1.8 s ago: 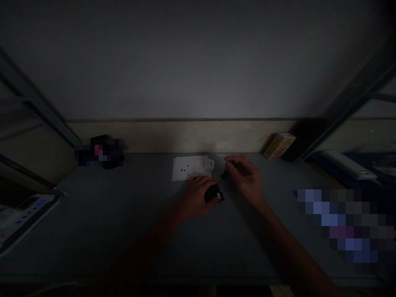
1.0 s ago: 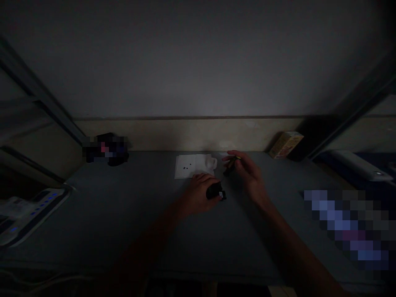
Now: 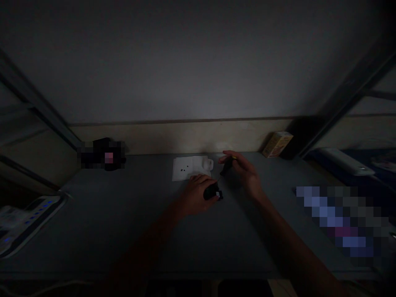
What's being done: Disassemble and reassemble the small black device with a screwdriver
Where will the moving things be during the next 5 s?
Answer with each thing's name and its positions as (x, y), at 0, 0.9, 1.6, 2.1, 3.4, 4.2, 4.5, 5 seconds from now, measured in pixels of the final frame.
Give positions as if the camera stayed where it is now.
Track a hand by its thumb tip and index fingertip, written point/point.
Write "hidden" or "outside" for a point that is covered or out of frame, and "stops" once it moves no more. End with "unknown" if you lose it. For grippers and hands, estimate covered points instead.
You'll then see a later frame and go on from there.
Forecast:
right hand: (232, 160)/(224, 152) (227, 162)/(225, 151) (230, 161)/(223, 154) (230, 161)/(224, 157) (228, 161)/(224, 155) (227, 161)/(223, 157) (224, 164)/(222, 162) (226, 162)/(225, 161)

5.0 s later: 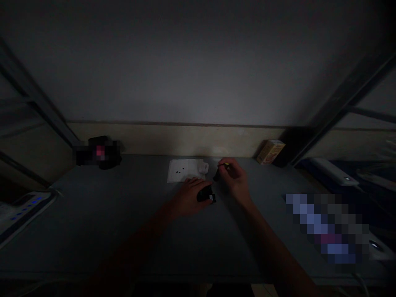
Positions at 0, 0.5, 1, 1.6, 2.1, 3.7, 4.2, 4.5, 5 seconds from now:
black and yellow screwdriver: (219, 173) (220, 170) (220, 170) (218, 170) (221, 169) (224, 167) (224, 167) (228, 170) (222, 172)
white paper tissue: (186, 170) (186, 170) (186, 170) (186, 170) (186, 170) (187, 168) (197, 168) stops
small white plastic piece: (203, 167) (203, 167) (203, 167) (203, 167) (203, 167) (204, 167) (214, 165) stops
left hand: (211, 201)/(214, 184) (211, 200)/(213, 185) (211, 200)/(213, 185) (212, 201)/(214, 186) (214, 201)/(216, 187) (206, 175)/(206, 165) (213, 173)/(214, 166) (215, 173)/(215, 167) (197, 173)/(201, 167)

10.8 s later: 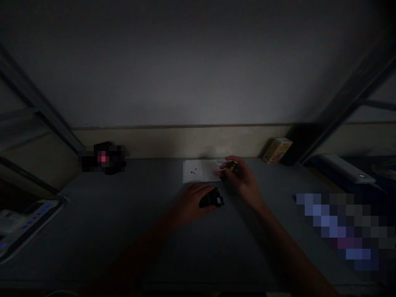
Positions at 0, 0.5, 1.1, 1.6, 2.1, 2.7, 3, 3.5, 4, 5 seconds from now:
right hand: (226, 169)/(227, 160) (224, 169)/(226, 161) (227, 167)/(224, 155) (227, 168)/(224, 160) (230, 166)/(225, 156) (230, 165)/(223, 160) (229, 166)/(224, 159) (233, 163)/(227, 157) (231, 165)/(227, 158) (229, 166)/(226, 160)

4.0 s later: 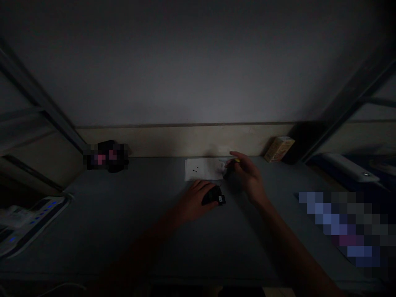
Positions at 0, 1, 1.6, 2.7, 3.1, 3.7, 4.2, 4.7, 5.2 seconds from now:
right hand: (234, 163)/(230, 156) (231, 163)/(228, 158) (229, 163)/(229, 162) (229, 165)/(227, 161) (232, 164)/(227, 156) (230, 166)/(225, 163) (231, 165)/(225, 161) (230, 165)/(227, 163) (226, 169)/(224, 163)

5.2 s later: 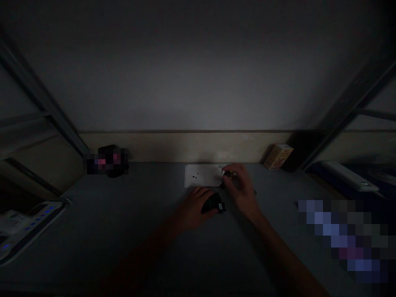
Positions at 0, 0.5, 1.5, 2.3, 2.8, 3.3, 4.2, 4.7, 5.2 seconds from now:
left hand: (217, 212)/(219, 195) (217, 211)/(219, 194) (217, 211)/(219, 194) (217, 211)/(219, 194) (217, 212)/(219, 194) (217, 211)/(219, 194) (216, 210)/(220, 191) (210, 197)/(213, 198) (211, 199)/(211, 199)
right hand: (225, 176)/(223, 170) (225, 174)/(224, 169) (227, 173)/(224, 165) (223, 176)/(225, 167) (227, 173)/(226, 167) (225, 174)/(224, 166) (228, 174)/(226, 167) (231, 171)/(230, 165) (233, 170)/(233, 164)

